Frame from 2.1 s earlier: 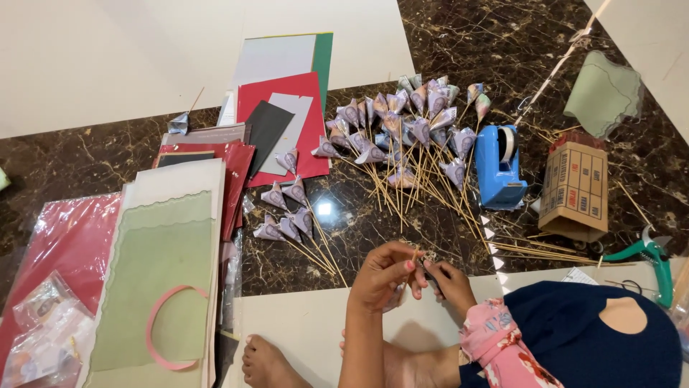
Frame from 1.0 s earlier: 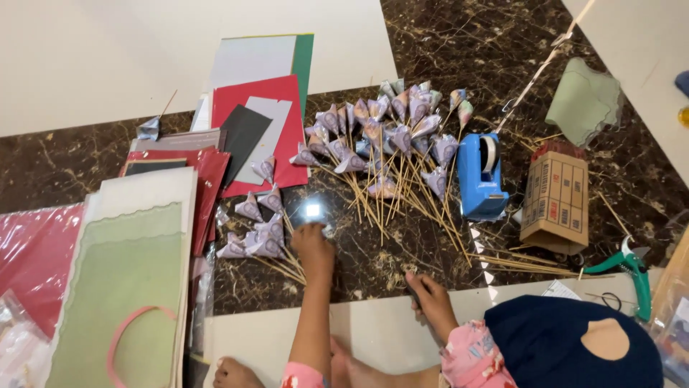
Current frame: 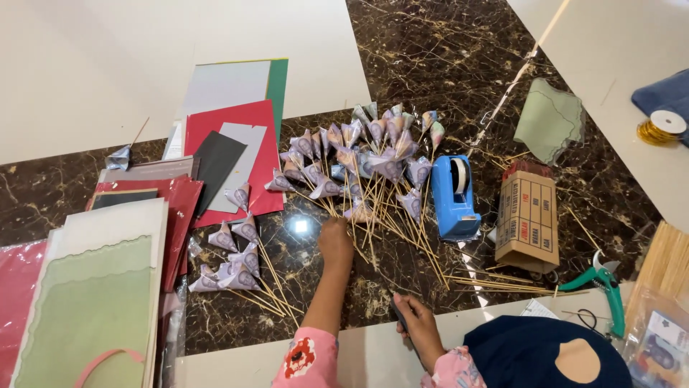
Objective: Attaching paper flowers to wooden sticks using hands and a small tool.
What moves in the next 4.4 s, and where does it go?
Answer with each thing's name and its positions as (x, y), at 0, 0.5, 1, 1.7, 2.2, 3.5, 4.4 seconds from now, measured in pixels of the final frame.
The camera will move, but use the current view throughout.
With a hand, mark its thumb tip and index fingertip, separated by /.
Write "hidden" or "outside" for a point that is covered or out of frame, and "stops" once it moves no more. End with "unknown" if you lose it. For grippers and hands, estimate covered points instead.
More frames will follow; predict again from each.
black utility knife: (397, 311) (400, 314) (418, 345) (415, 313) (407, 314) (402, 318) (378, 314)
purple paper flower on a wooden stick: (368, 194) (379, 162) (425, 225) (318, 342) (380, 370) (333, 383) (338, 384)
left hand: (337, 233)/(343, 225) (350, 222)/(353, 213) (439, 263)/(442, 244) (379, 301)/(380, 298) (380, 332)/(379, 328) (345, 320)/(349, 319) (345, 320)/(348, 321)
right hand: (399, 298)/(391, 307) (400, 298)/(392, 306) (419, 298)/(409, 303) (409, 291)/(396, 293) (385, 313)/(384, 303) (384, 299)/(380, 296) (363, 334)/(373, 309)

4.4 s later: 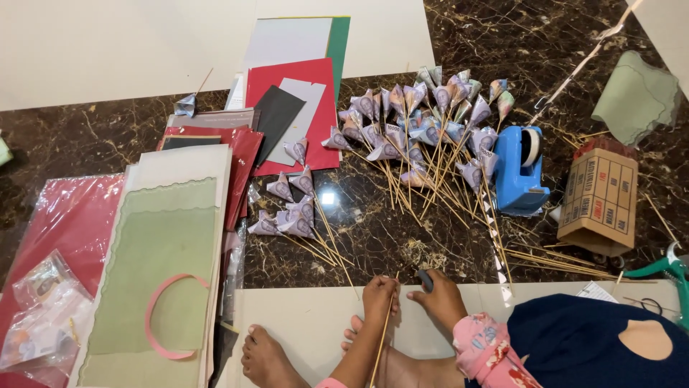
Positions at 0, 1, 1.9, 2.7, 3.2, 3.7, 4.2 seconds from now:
black utility knife: (425, 280) (422, 288) (420, 283) (421, 284) (422, 282) (438, 282) (443, 302)
right hand: (409, 297)/(420, 276) (414, 293)/(417, 286) (411, 288)/(416, 282) (411, 287)/(417, 282) (411, 286)/(416, 278) (432, 276)/(428, 270) (444, 276)/(435, 280)

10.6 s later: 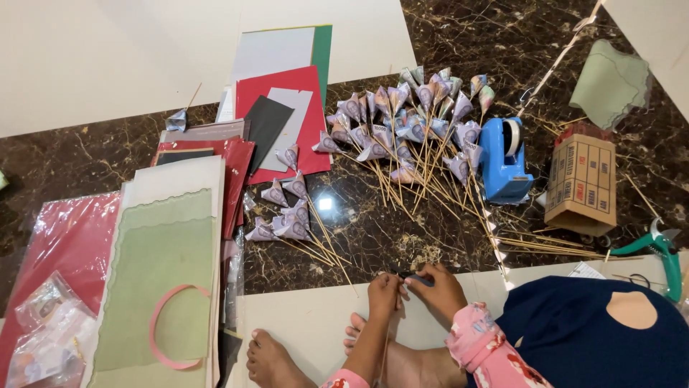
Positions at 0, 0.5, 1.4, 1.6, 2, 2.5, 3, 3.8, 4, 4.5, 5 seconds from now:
black utility knife: (419, 280) (417, 279) (417, 279) (420, 277) (421, 276) (420, 275) (421, 278) (419, 277) (419, 275) (437, 284) hidden
purple paper flower on a wooden stick: (386, 344) (388, 346) (386, 346) (387, 346) (386, 346) (387, 345) (388, 346) (387, 346) (387, 344) (396, 312) (441, 329)
left hand: (395, 276)/(401, 282) (397, 279)/(401, 283) (395, 280)/(401, 283) (395, 280)/(403, 284) (394, 279)/(403, 283) (394, 280)/(403, 283) (394, 280)/(403, 283) (392, 278)/(403, 283) (394, 280)/(403, 284) (411, 255)/(420, 238) (461, 308)/(473, 293)
right hand: (408, 283)/(419, 279) (409, 284)/(419, 279) (407, 283)/(419, 279) (407, 279)/(420, 278) (407, 280)/(420, 278) (409, 279)/(420, 277) (409, 282)/(420, 279) (408, 283)/(420, 280) (408, 279)/(420, 277) (432, 269)/(427, 272) (429, 269)/(426, 268)

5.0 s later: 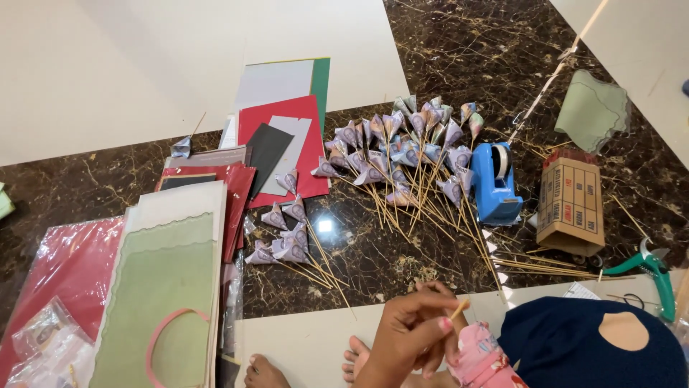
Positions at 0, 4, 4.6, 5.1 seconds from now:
black utility knife: hidden (449, 275) (403, 301) (416, 293)
purple paper flower on a wooden stick: (431, 343) (283, 222) stops
purple paper flower on a wooden stick: hidden (397, 232) (326, 329) (343, 316)
left hand: (450, 323)/(461, 307) (305, 373)/(306, 371) (370, 324)/(364, 302) (360, 306)/(363, 304)
right hand: (422, 286)/(420, 285) (436, 277)/(435, 272) (394, 308)/(392, 301) (401, 293)/(410, 283)

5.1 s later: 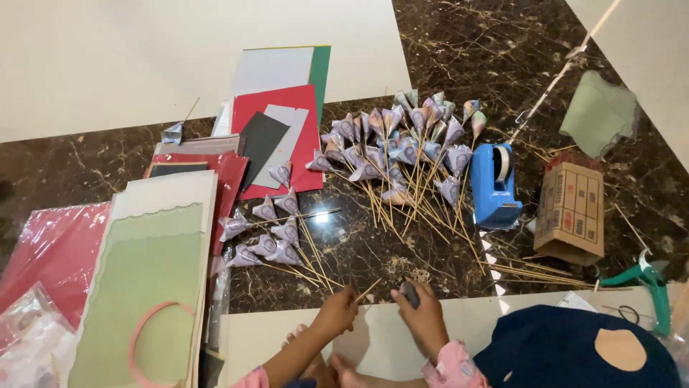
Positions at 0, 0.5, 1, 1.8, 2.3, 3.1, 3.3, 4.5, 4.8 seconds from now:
black utility knife: (410, 294) (395, 300) (391, 303) (392, 303) (396, 298) (393, 303) (395, 296) (396, 295) (395, 302)
purple paper flower on a wooden stick: (336, 316) (346, 321) (347, 321) (349, 318) stops
left hand: (353, 306)/(356, 304) (362, 304)/(367, 303) (364, 302)/(367, 307) stops
right hand: (395, 295)/(404, 283) (388, 303)/(393, 293) (385, 306)/(386, 297) (385, 306)/(386, 299) (388, 301)/(391, 291) (385, 308)/(386, 299) (388, 301)/(390, 291) (389, 300)/(392, 292) (387, 306)/(388, 298)

